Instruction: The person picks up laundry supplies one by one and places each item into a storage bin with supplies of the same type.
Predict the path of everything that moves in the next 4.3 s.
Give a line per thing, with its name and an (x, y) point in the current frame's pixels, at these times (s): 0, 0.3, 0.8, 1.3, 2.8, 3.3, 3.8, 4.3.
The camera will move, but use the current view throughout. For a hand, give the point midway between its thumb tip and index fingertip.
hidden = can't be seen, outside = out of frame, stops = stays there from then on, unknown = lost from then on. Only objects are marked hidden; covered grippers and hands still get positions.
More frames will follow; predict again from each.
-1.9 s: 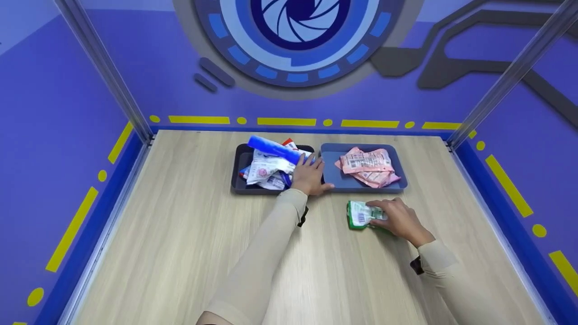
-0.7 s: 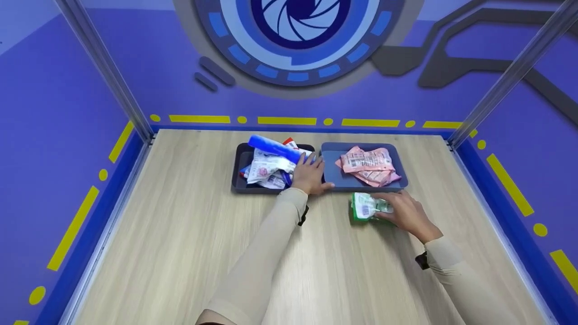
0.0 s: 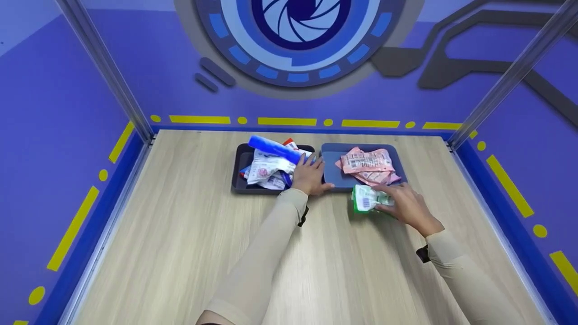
green and white detergent pouch: (375, 200) (375, 197) (375, 196) (374, 194) (374, 188) (372, 184) (370, 180) (368, 176)
right hand: (377, 202) (376, 200) (376, 198) (376, 196) (376, 191) (374, 187) (372, 182) (371, 179)

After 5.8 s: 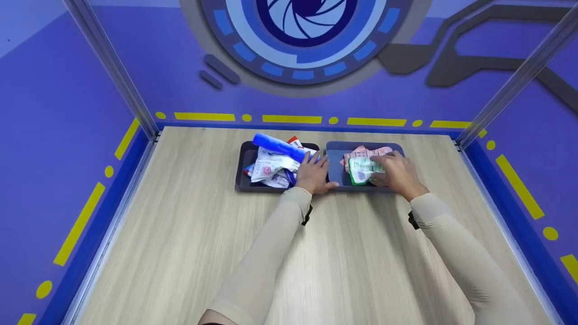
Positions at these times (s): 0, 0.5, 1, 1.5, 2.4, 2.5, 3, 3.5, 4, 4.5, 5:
green and white detergent pouch: (368, 170) (365, 169) (364, 169) (362, 169) (358, 170) stops
right hand: (374, 171) (371, 169) (369, 168) (366, 169) (362, 170) stops

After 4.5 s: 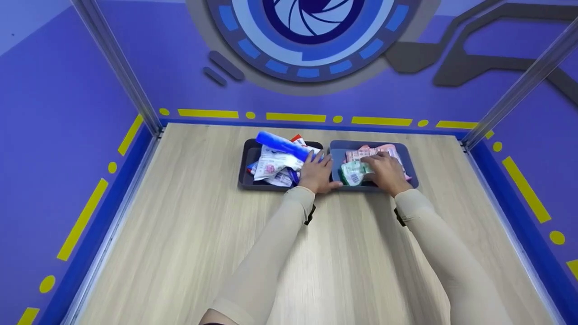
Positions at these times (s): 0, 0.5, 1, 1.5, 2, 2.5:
right hand: (365, 172) (365, 172) (365, 173) (368, 166) (384, 166) (395, 171)

